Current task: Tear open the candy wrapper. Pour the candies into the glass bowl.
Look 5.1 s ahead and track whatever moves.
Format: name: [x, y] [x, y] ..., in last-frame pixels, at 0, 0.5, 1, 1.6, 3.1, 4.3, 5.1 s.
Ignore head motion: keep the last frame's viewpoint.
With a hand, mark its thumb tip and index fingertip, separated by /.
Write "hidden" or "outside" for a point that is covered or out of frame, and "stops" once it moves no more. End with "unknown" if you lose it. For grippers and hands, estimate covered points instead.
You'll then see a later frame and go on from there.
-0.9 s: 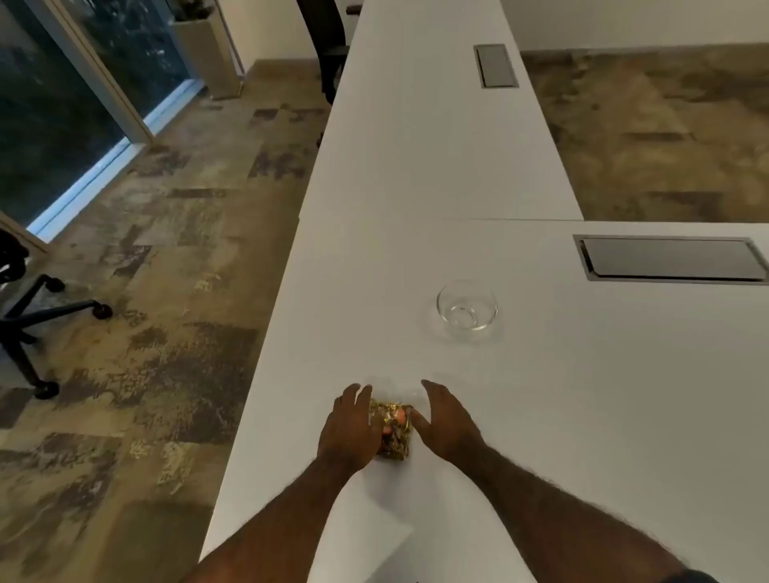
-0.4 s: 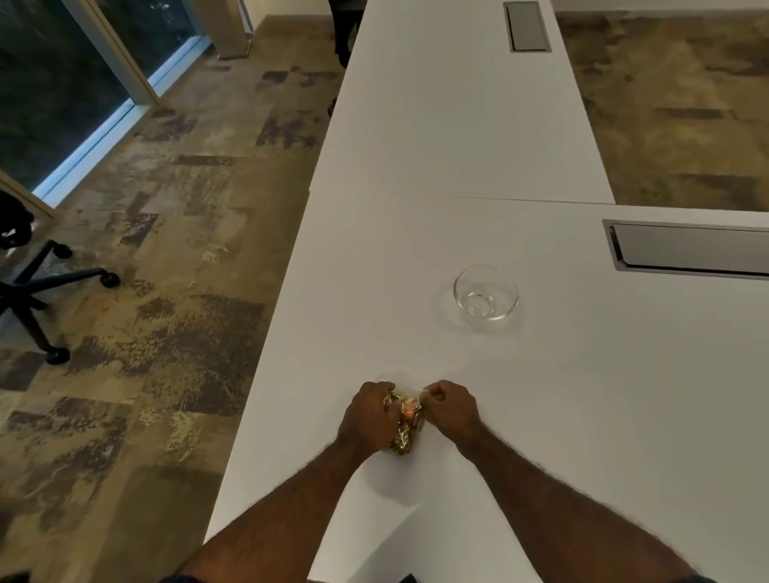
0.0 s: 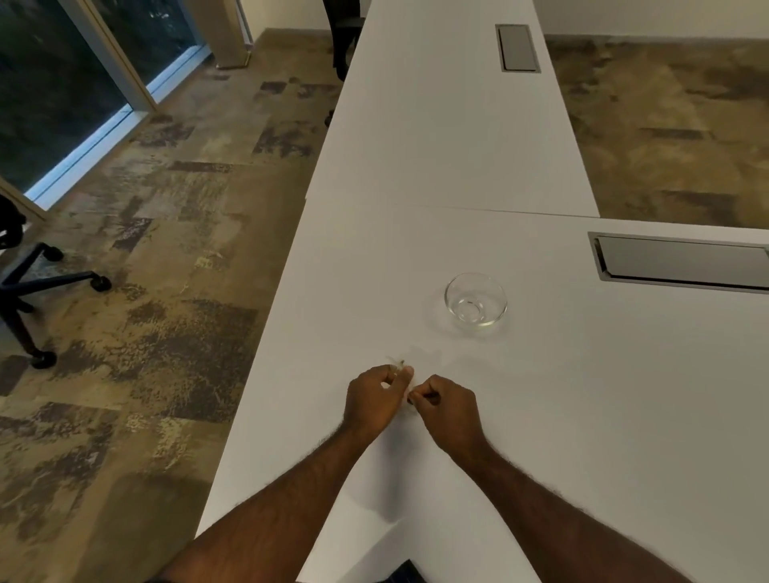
clear plastic candy wrapper: [405, 379] [405, 416] [416, 432] [424, 399] [496, 311] [491, 309] [431, 427]
bunch of gold and orange candies: hidden hidden hidden [420, 400] [502, 309] [476, 303] [476, 303]
left hand: [408, 366]/[406, 388] [402, 403]/[404, 414] [421, 430]/[417, 432] [408, 388]/[411, 385] [456, 318]/[455, 315] [467, 308]/[466, 310] [411, 426]/[412, 406]
right hand: [413, 396]/[415, 402] [415, 409]/[413, 418] [428, 410]/[423, 427] [454, 382]/[449, 398] [517, 309]/[518, 306] [511, 334]/[520, 330] [466, 456]/[464, 469]

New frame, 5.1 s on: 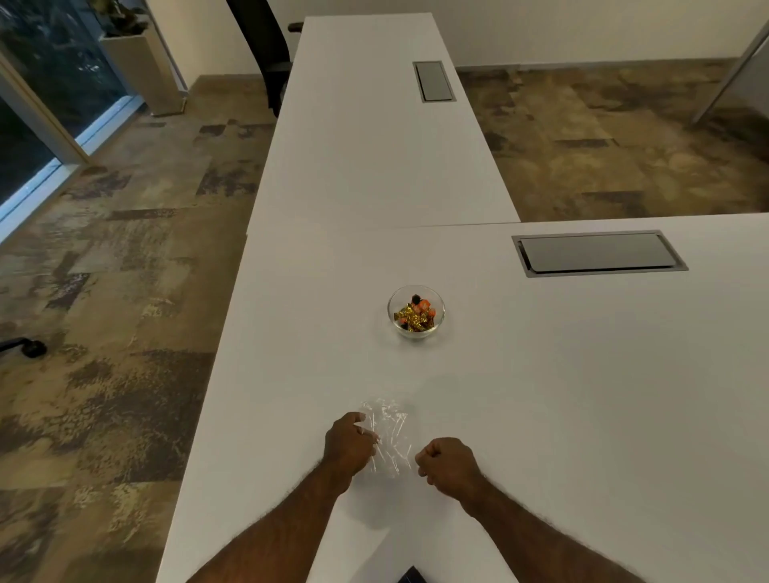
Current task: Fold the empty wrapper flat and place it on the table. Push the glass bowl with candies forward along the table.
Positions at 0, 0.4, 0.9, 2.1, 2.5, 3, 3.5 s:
clear plastic candy wrapper: [387, 438] [390, 451] [388, 452] [393, 460] [393, 460] [393, 460] hidden
bunch of gold and orange candies: [416, 315] [416, 315] [416, 315] [416, 315] [417, 314] [449, 303] [595, 300]
small glass bowl: [416, 313] [416, 313] [416, 313] [416, 313] [416, 311] [449, 300] [595, 294]
left hand: [367, 440]/[367, 420] [375, 435]/[351, 419] [389, 459]/[372, 415] [379, 296]/[377, 291] [395, 300]/[400, 293] [425, 289]/[435, 281] [572, 280]/[581, 274]
right hand: [421, 460]/[420, 472] [415, 460]/[427, 454] [406, 474]/[410, 435] [458, 302]/[456, 298] [435, 298]/[428, 294] [466, 286]/[460, 280] [617, 283]/[610, 282]

